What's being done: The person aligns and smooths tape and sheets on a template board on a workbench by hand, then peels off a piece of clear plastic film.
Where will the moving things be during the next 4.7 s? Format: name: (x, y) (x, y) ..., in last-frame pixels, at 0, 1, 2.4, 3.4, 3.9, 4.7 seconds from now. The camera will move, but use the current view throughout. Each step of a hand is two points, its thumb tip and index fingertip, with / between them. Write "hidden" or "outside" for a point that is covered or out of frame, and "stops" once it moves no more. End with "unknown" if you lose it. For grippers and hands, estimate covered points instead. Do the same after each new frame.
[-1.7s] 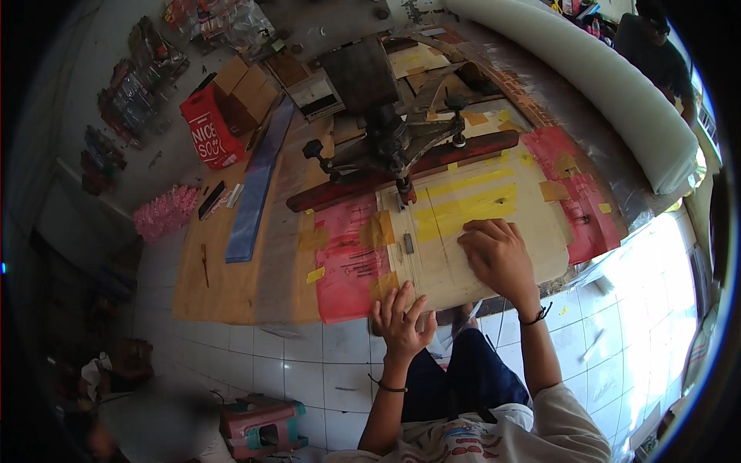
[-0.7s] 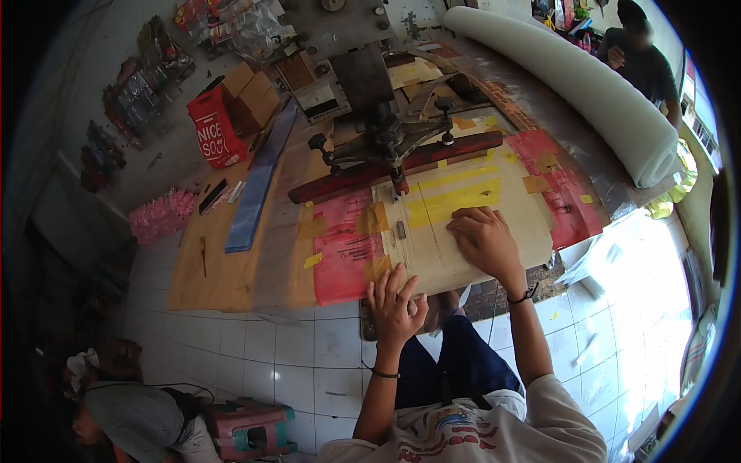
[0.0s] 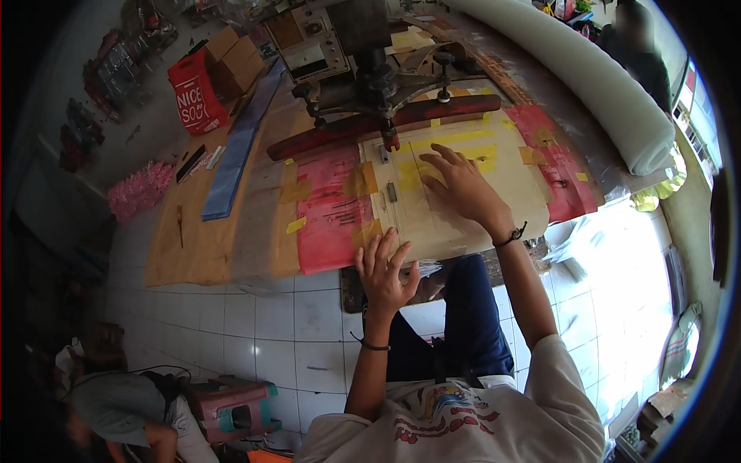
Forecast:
clear plastic film: hidden hidden (409, 197) (425, 189) (419, 197) (419, 194)
left hand: (414, 263)/(406, 242) (416, 264)/(404, 243) (414, 264)/(411, 245) (416, 208)/(387, 179) (395, 186)/(395, 193) (391, 189)/(394, 201)
right hand: (428, 177)/(426, 158) (410, 195)/(406, 170) (452, 162)/(446, 159) (440, 171)/(441, 165) (445, 150)/(440, 157) (434, 131)/(427, 128)

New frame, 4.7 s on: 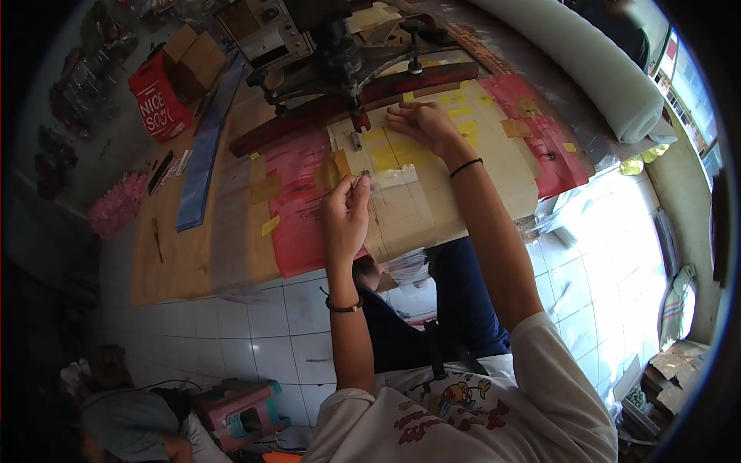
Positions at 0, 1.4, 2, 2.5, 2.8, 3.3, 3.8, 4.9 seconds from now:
right hand: (407, 109)/(400, 107) (430, 109)/(426, 102) (422, 111)/(421, 102) (415, 116)/(416, 106) (407, 114)/(411, 112) (413, 114)/(414, 110) (398, 112)/(407, 109) (406, 118)/(402, 118)

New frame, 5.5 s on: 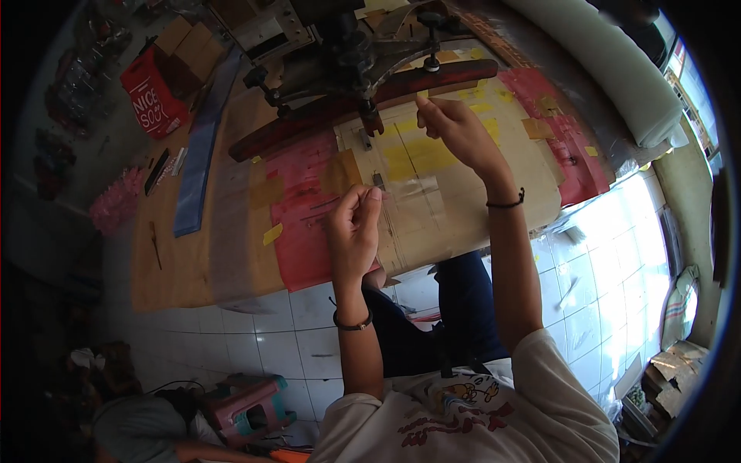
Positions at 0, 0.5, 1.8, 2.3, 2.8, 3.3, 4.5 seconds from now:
clear plastic film: (412, 191) (401, 189) (391, 199) (392, 194) (364, 380) (379, 367) hidden
left hand: (376, 189)/(382, 203) (369, 185)/(379, 195) (350, 187)/(363, 183) (361, 186)/(367, 182) outside outside (283, 201)/(263, 188)
right hand: (414, 109)/(414, 122) (420, 167)/(417, 174) (416, 183)/(415, 183) (418, 179)/(418, 180) (396, 331)/(392, 329) (481, 257)/(481, 254) (451, 197)/(442, 183)

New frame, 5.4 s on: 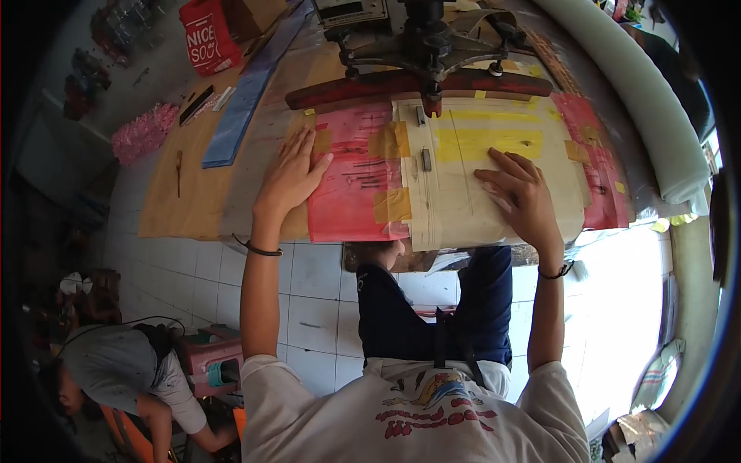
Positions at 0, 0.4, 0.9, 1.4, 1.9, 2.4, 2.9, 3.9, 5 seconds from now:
right hand: (489, 189)/(484, 173) (504, 179)/(488, 162) (475, 189)/(479, 149) (476, 189)/(480, 149) (479, 185)/(479, 152) (555, 82)/(540, 65) (543, 81)/(537, 73) stops

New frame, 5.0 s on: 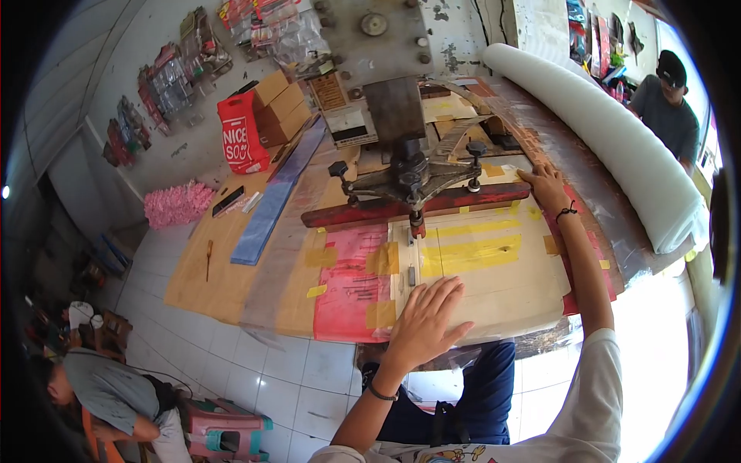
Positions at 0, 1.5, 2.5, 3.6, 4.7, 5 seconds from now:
left hand: (470, 323)/(459, 285) (470, 323)/(454, 285) (477, 309)/(468, 294) (474, 321)/(461, 313) (470, 342)/(510, 316) (467, 337)/(504, 312)
right hand: (531, 182)/(520, 172) (455, 284)/(444, 266) (461, 283)/(439, 242) (462, 275)/(450, 246) (463, 266)/(456, 238) (464, 264)/(456, 251)

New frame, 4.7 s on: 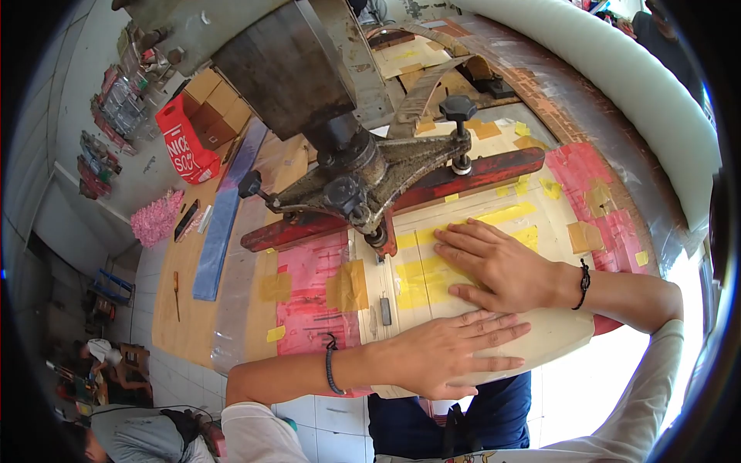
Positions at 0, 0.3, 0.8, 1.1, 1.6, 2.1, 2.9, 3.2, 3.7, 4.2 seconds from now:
left hand: (471, 391)/(524, 359) (466, 387)/(516, 354) (470, 384)/(510, 353) (470, 382)/(509, 355) (471, 382)/(508, 360) (426, 382)/(459, 370) (223, 366)/(203, 338) (234, 362)/(210, 323) (316, 405)/(281, 389) (396, 441)/(399, 427)
right hand: (456, 291)/(442, 249) (457, 289)/(444, 268) (456, 287)/(440, 263) (457, 282)/(440, 263) (460, 285)/(442, 268) (463, 293)/(455, 283) (475, 285)/(467, 277) (479, 288)/(471, 281) (475, 308)/(468, 296) (479, 309)/(469, 296)

